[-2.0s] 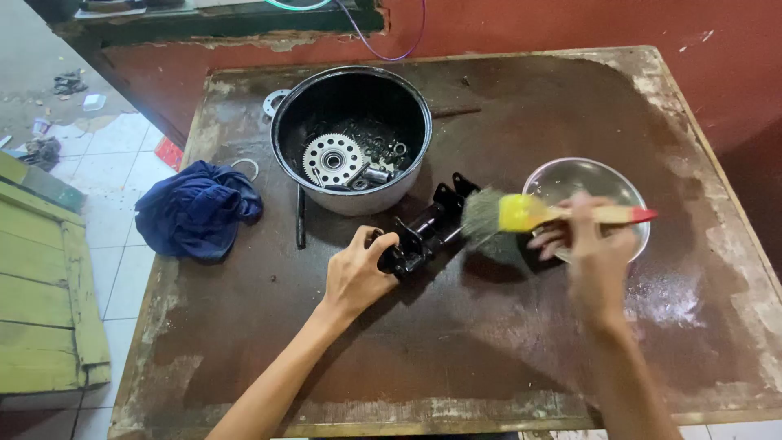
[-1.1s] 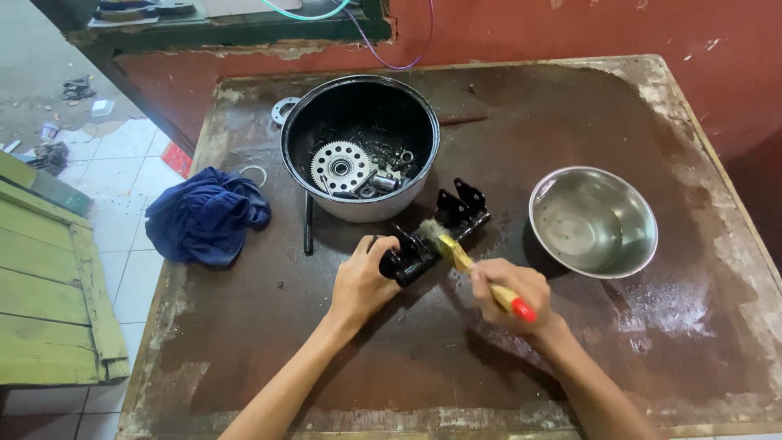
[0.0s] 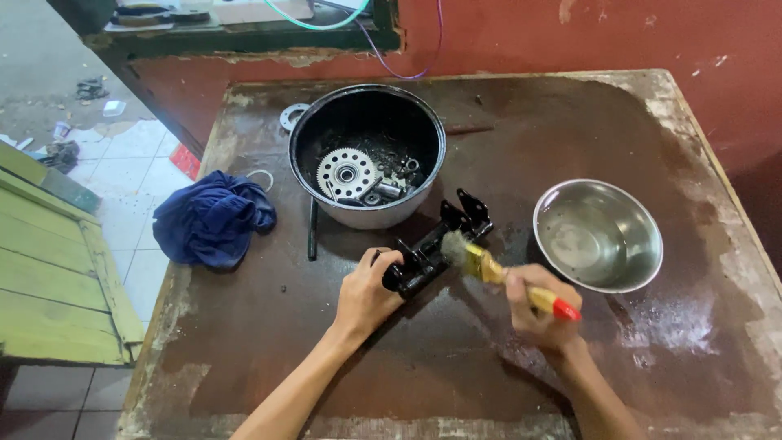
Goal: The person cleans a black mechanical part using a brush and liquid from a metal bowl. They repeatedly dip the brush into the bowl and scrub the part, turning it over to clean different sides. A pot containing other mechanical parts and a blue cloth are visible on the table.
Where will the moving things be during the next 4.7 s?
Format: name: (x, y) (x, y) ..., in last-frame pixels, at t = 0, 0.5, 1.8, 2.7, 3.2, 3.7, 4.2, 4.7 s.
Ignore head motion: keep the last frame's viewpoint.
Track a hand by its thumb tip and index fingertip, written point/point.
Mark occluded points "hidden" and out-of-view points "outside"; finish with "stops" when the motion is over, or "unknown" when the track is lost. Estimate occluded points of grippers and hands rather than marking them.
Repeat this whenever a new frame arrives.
yellow paintbrush with red tip: (508, 277) (518, 263) (490, 286) (504, 264) (504, 265) (510, 261) (511, 271) (497, 280)
black metal mechanical bracket: (437, 246) (440, 248) (434, 245) (439, 234) (441, 237) (450, 254) (438, 263) (445, 266)
left hand: (401, 284)/(397, 257) (407, 291)/(405, 263) (403, 281)/(394, 256) (406, 273)/(400, 243) (407, 282)/(405, 251) (406, 292)/(415, 257) (388, 207)/(397, 183) (443, 325)/(427, 264)
right hand: (510, 280)/(504, 279) (520, 265)/(513, 271) (501, 279)/(501, 284) (504, 271)/(497, 279) (514, 257)/(511, 262) (511, 261)/(510, 264) (510, 270)/(508, 274) (502, 279)/(500, 281)

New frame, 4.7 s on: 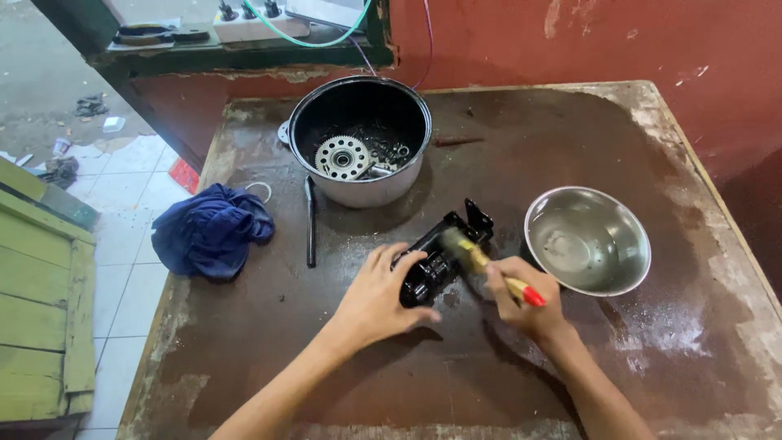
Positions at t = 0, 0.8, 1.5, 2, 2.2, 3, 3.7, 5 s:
yellow paintbrush with red tip: (491, 268) (485, 276) (474, 277) (490, 224) (455, 286) (486, 232) stops
black metal mechanical bracket: (440, 254) (437, 242) (419, 226) stops
left hand: (437, 311)/(422, 251) (429, 282)/(390, 224) (406, 260)/(391, 232) (411, 266)/(399, 235) (410, 275)/(399, 236) (412, 269)/(385, 226) stops
right hand: (495, 266)/(494, 269) (490, 278)/(487, 278) (481, 278)/(479, 283) (488, 240)/(484, 243) (471, 296)/(463, 284) (481, 249)/(476, 254) (491, 240)/(486, 245) (493, 234)/(491, 233)

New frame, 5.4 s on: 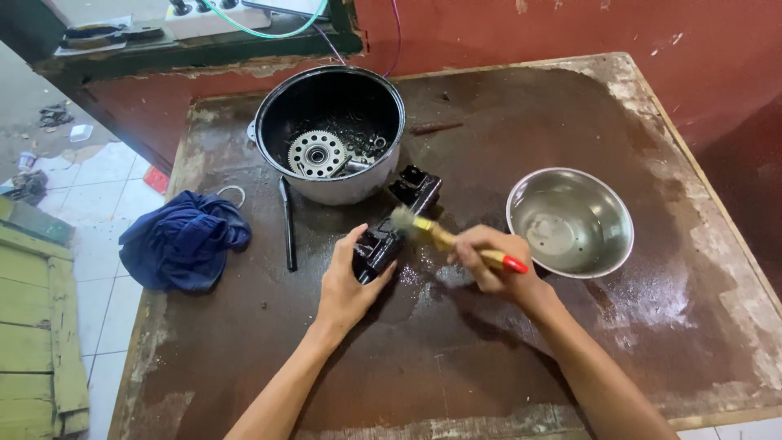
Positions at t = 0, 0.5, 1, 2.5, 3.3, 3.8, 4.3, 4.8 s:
yellow paintbrush with red tip: (457, 243) (463, 235) (467, 228) (448, 262) (457, 221) (435, 257) (444, 232) (456, 220)
right hand: (467, 241)/(462, 245) (461, 259)/(460, 261) (473, 224)/(470, 225) (458, 256)/(455, 263) (453, 236)/(448, 247) (442, 246)/(441, 248) (442, 250)/(442, 249) (450, 231)/(448, 231)

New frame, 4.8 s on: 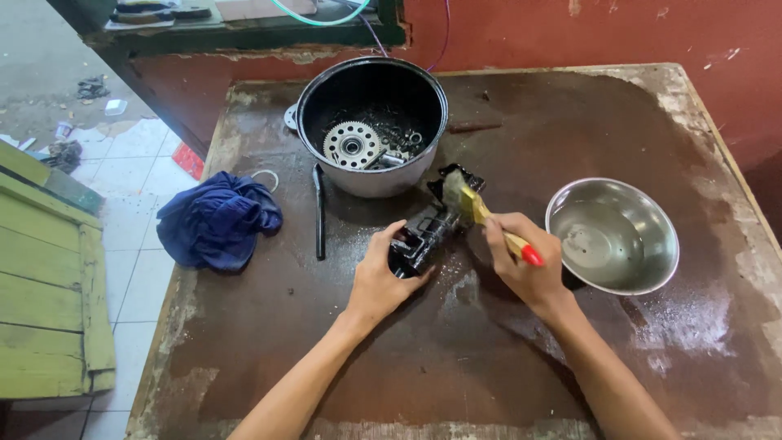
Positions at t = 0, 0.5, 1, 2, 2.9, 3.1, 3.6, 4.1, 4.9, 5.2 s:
yellow paintbrush with red tip: (492, 221) (473, 266) (504, 227) (498, 253) (495, 262) (511, 244) (489, 258) (482, 267) (667, 234) (609, 210)
right hand: (485, 232)/(483, 232) (485, 261)/(478, 259) (504, 254)/(499, 265) (495, 269)/(495, 283) (509, 257)/(502, 262) (502, 255)/(503, 268) (501, 255)/(496, 245) (480, 286)/(475, 292) (675, 221)/(666, 229) (638, 198)/(614, 207)

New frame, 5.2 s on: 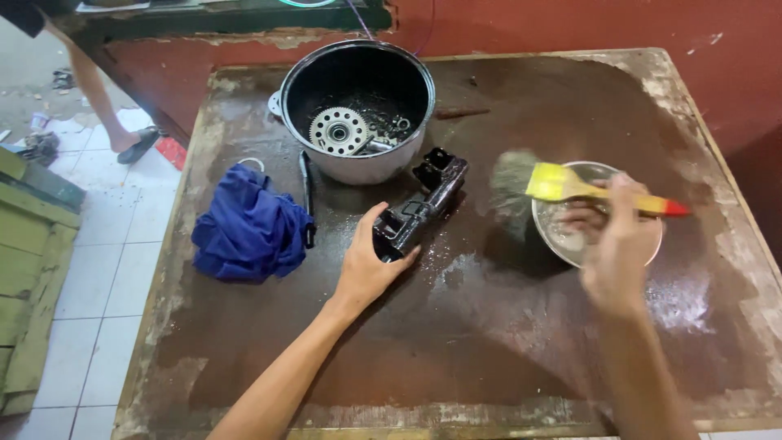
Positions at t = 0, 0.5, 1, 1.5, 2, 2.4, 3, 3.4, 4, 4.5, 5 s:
yellow paintbrush with red tip: (591, 192) (465, 265) (496, 218) (484, 215) (462, 269) (469, 249) (449, 268) (445, 280) (490, 202) (469, 264) (491, 211)
right hand: (619, 179)/(597, 189) (465, 267)/(467, 267) (496, 213)/(488, 222) (485, 218)/(481, 226) (469, 268)/(464, 271) (470, 237)/(467, 238) (449, 272)/(451, 279) (453, 273)/(455, 275) (492, 201)/(488, 207) (473, 265)/(471, 265) (491, 212)/(488, 215)

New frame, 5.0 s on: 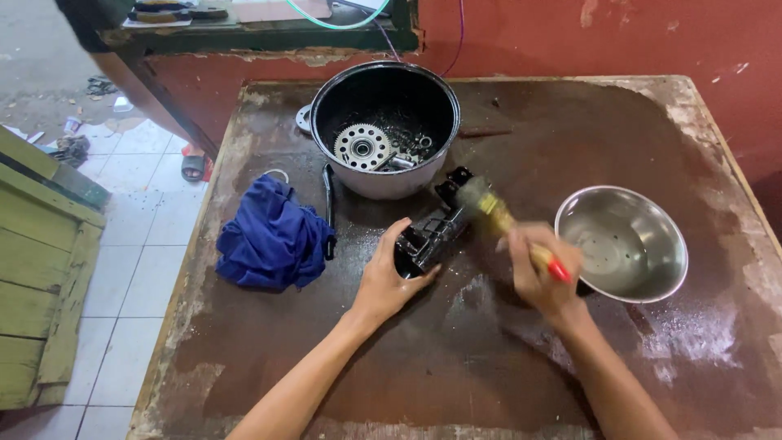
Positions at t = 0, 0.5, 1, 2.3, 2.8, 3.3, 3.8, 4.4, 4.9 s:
yellow paintbrush with red tip: (513, 231) (499, 265) (511, 249) (508, 265) (492, 269) (496, 266) (508, 272) (519, 244) (479, 298)
black metal mechanical bracket: (441, 225) (441, 231) (443, 228) (442, 227) (440, 232) (438, 229) (446, 243) stops
left hand: (436, 272)/(405, 221) (436, 274)/(406, 224) (435, 279)/(410, 223) (433, 278)/(405, 224) (434, 279)/(405, 226) (431, 274)/(404, 226) (433, 277)/(408, 235) (432, 267)/(415, 234) (425, 274)/(422, 241)
right hand: (514, 233)/(510, 235) (501, 269)/(496, 272) (520, 243)/(507, 246) (517, 258)/(511, 278) (496, 277)/(498, 286) (504, 269)/(500, 282) (511, 271)/(510, 288) (519, 247)/(512, 256) (482, 299)/(480, 302)

